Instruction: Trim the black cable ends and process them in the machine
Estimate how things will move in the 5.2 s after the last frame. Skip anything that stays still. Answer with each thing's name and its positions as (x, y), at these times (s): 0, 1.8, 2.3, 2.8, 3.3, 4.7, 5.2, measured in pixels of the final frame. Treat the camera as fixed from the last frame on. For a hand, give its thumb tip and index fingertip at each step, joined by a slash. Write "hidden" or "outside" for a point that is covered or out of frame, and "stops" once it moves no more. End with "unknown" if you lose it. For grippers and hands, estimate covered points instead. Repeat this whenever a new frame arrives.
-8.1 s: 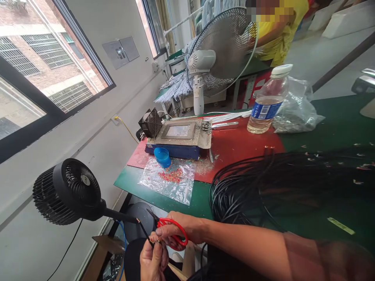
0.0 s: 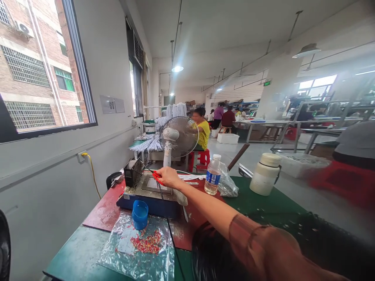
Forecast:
red-handled scissors: (157, 176) outside outside outside outside (304, 196) outside
black cable: (168, 222) outside outside outside outside (264, 252) hidden
right hand: (155, 177)/(159, 180) outside outside outside outside (285, 193)/(283, 203) outside

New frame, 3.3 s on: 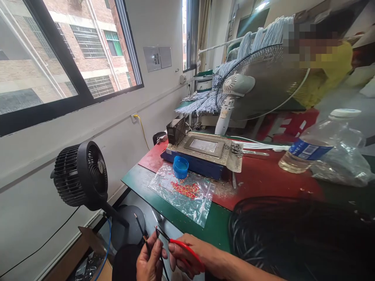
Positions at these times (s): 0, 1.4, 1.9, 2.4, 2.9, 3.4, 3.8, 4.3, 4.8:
red-handled scissors: (180, 249) hidden (236, 238) (191, 239) (186, 248) (185, 252) (185, 253) (189, 236) (190, 245)
black cable: (161, 256) outside hidden hidden hidden hidden hidden hidden hidden
black cable: (147, 245) hidden hidden (167, 252) (149, 238) (151, 242) (153, 245) (164, 249) (168, 248)
right hand: (169, 245)/(174, 271) outside (224, 238)/(217, 234) (180, 250)/(177, 251) (176, 258)/(179, 252) (174, 257)/(190, 262) (175, 255)/(194, 264) (176, 232)/(182, 252) (179, 243)/(185, 260)

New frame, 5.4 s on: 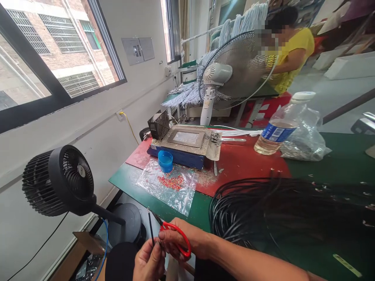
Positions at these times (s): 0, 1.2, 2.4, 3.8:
left hand: (160, 242)/(161, 241) (158, 241)/(157, 239) (162, 252)/(162, 248) (159, 248)/(162, 253)
right hand: (160, 232)/(172, 252) (159, 238)/(171, 255) (158, 239)/(170, 256) (158, 241)/(173, 258)

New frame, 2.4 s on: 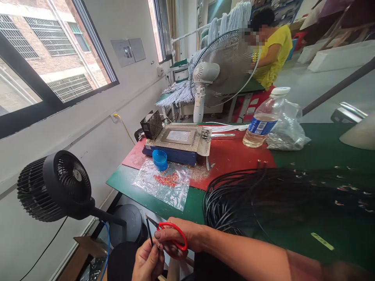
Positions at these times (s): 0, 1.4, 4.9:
red-handled scissors: (170, 233) (168, 234) (181, 126)
black cable: (152, 244) (151, 244) (188, 169)
left hand: (158, 246)/(159, 243) (156, 243)/(159, 248) (131, 198)/(141, 183)
right hand: (154, 235)/(166, 249) (154, 237)/(168, 251) (176, 126)/(177, 128)

